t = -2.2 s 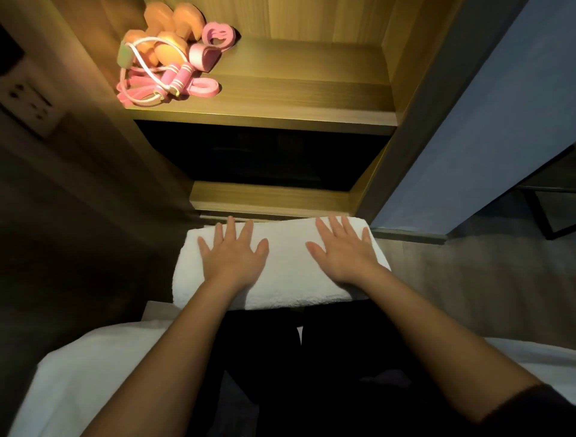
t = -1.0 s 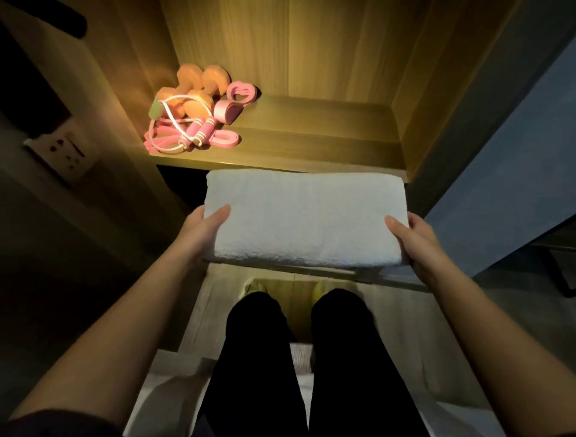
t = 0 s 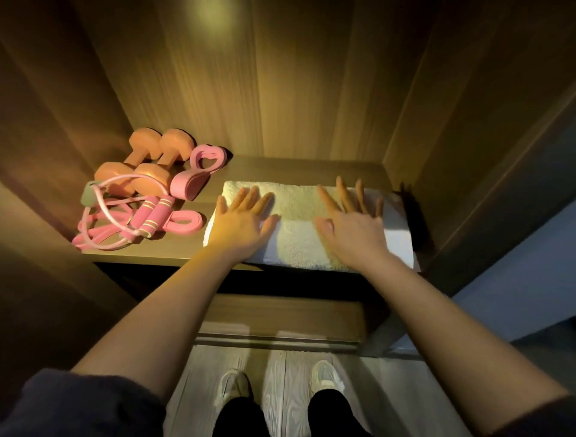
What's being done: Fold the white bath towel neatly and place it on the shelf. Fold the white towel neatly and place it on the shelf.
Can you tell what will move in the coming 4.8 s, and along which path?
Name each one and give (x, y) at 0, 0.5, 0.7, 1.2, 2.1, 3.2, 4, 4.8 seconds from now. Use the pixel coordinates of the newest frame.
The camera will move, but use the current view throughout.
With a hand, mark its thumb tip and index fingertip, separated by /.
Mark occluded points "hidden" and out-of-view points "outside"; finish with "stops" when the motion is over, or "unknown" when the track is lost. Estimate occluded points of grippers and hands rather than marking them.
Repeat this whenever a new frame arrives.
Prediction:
folded white bath towel: (306, 225) (310, 226) (313, 214) (323, 166) (324, 163) (335, 145) (335, 145) hidden
left hand: (277, 215)/(271, 190) (285, 248)/(280, 199) (285, 247)/(289, 194) (291, 186)/(295, 152) (289, 191)/(297, 153) (347, 232)/(331, 190) outside outside
right hand: (316, 217)/(319, 187) (317, 266)/(326, 211) (331, 252)/(328, 196) (357, 194)/(349, 155) (356, 197)/(347, 159) (372, 244)/(381, 204) outside outside

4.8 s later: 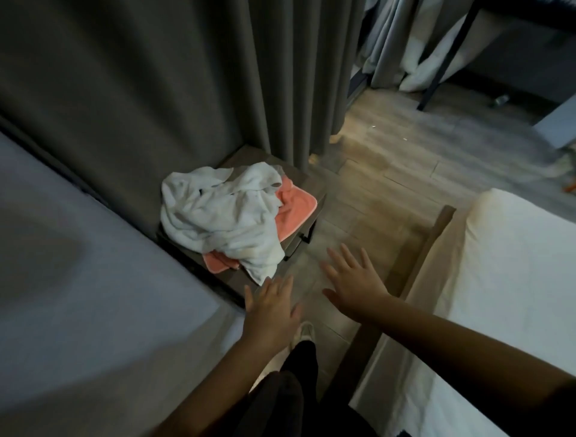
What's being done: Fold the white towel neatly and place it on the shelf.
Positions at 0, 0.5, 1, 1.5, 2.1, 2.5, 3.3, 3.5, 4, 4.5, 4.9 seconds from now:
loose crumpled white towel: (225, 216) (225, 216) (227, 192) (224, 198) (238, 160) (238, 66) (283, 109) (309, 157) (352, 385) outside outside
left hand: (300, 298)/(289, 270) (276, 236)/(261, 225) (254, 211)/(243, 219) (246, 215)/(245, 216) (202, 132)/(204, 126) outside outside outside unknown
right hand: (321, 287)/(318, 257) (301, 223)/(290, 206) (270, 206)/(253, 190) (254, 193)/(248, 192) (239, 108)/(240, 113) outside outside outside outside unknown

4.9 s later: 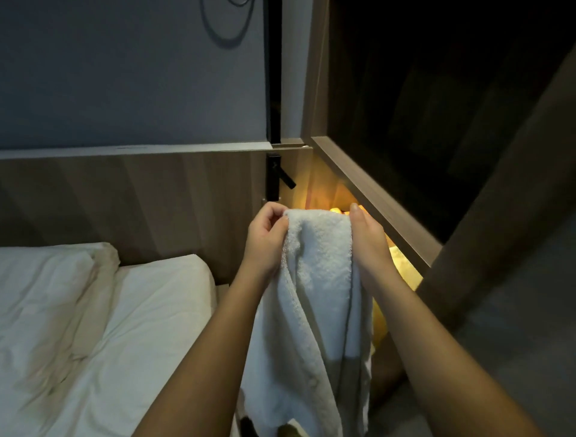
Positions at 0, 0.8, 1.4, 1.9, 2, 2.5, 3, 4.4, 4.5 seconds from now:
loose crumpled white towel: (311, 320) (286, 213) (247, 253) (236, 261) (237, 261) (225, 262) (229, 267) stops
left hand: (289, 216)/(293, 220) (296, 174)/(295, 174) (269, 204)/(265, 206) (249, 198)/(251, 200) (247, 198)/(248, 200) (246, 214)/(249, 218) (249, 223)/(249, 230) (262, 221)/(262, 227) (264, 225)/(265, 231)
right hand: (350, 202)/(336, 221) (323, 174)/(312, 184) (284, 225)/(278, 235) (262, 287)/(267, 280) (270, 291)/(271, 287) (259, 241)/(260, 240) (265, 252)/(265, 255) (266, 256)/(270, 258) (256, 255)/(257, 256)

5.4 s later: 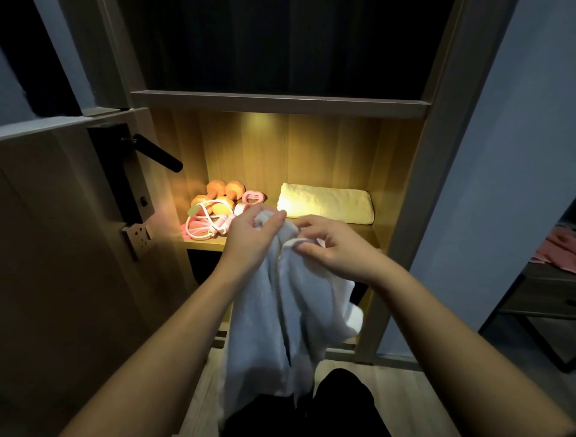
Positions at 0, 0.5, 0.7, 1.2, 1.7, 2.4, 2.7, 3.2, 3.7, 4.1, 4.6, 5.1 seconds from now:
loose crumpled white towel: (284, 311) (297, 320) (300, 323) (306, 326) (302, 336) (305, 339) (294, 332) (305, 317) (306, 294) (287, 310) (302, 303) (285, 307)
left hand: (282, 209)/(283, 218) (308, 256)/(302, 254) (319, 264)/(312, 253) (297, 260)/(289, 266) (309, 244)/(306, 250) (294, 251)/(295, 260) (319, 215)/(321, 224) (288, 257)/(292, 245) (252, 212)/(261, 213) (315, 195)/(298, 213) (255, 238)/(241, 252) (311, 205)/(309, 216)
right hand: (294, 242)/(289, 250) (326, 217)/(314, 220) (334, 223)/(322, 226) (347, 232)/(343, 250) (329, 263)/(317, 273) (334, 277)/(331, 286) (317, 257)/(314, 269) (341, 229)/(338, 244) (373, 213)/(371, 231) (314, 224)/(308, 233) (381, 204)/(369, 212) (310, 234)/(301, 241)

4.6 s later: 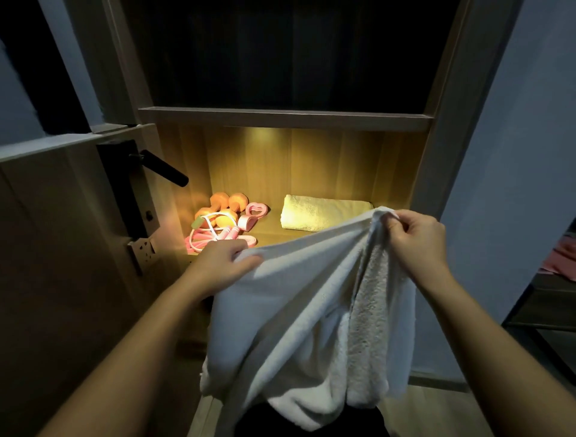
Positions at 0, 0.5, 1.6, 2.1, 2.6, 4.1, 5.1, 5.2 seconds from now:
loose crumpled white towel: (311, 320) (294, 324) (306, 307) (315, 299) (322, 312) (331, 345) (350, 292) (349, 291)
left hand: (262, 253)/(248, 267) (319, 221)/(317, 231) (322, 224)/(322, 237) (286, 200)/(290, 207) (308, 211)/(327, 226) (322, 301)/(335, 299) (323, 300)/(318, 300) (314, 288)/(309, 294)
right hand: (388, 218)/(376, 226) (318, 249)/(310, 257) (323, 245)/(315, 252) (353, 216)/(345, 225) (331, 210)/(319, 218) (325, 296)/(322, 280) (367, 192)/(370, 194) (381, 189)/(384, 191)

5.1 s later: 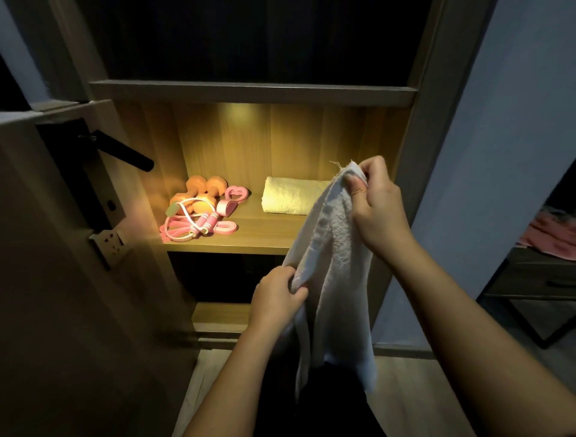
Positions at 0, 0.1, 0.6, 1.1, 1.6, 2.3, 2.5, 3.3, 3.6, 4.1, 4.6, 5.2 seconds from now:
loose crumpled white towel: (331, 279) (330, 278) (334, 264) (355, 262) (303, 248) (311, 261) (308, 267) (316, 363) (322, 395) (344, 403) (350, 404) (332, 360)
left hand: (305, 287)/(299, 288) (295, 275)/(290, 281) (317, 243)/(301, 248) (325, 232)/(321, 241) (270, 162)/(262, 169) (248, 163)/(254, 175) (258, 162)/(261, 175) (288, 318)/(285, 303) (273, 357)/(277, 334) (305, 352)/(318, 340) (315, 367)/(306, 364) (278, 297)/(276, 309)
right hand: (346, 173)/(350, 175) (362, 169)/(365, 171) (360, 113)/(362, 117) (371, 95)/(373, 101) (403, 101)/(403, 107) (351, 120)/(347, 142) (368, 117)/(365, 133) (316, 322)/(301, 320) (322, 363)/(303, 369) (338, 371)/(317, 374) (355, 373)/(327, 373) (372, 330)/(380, 340)

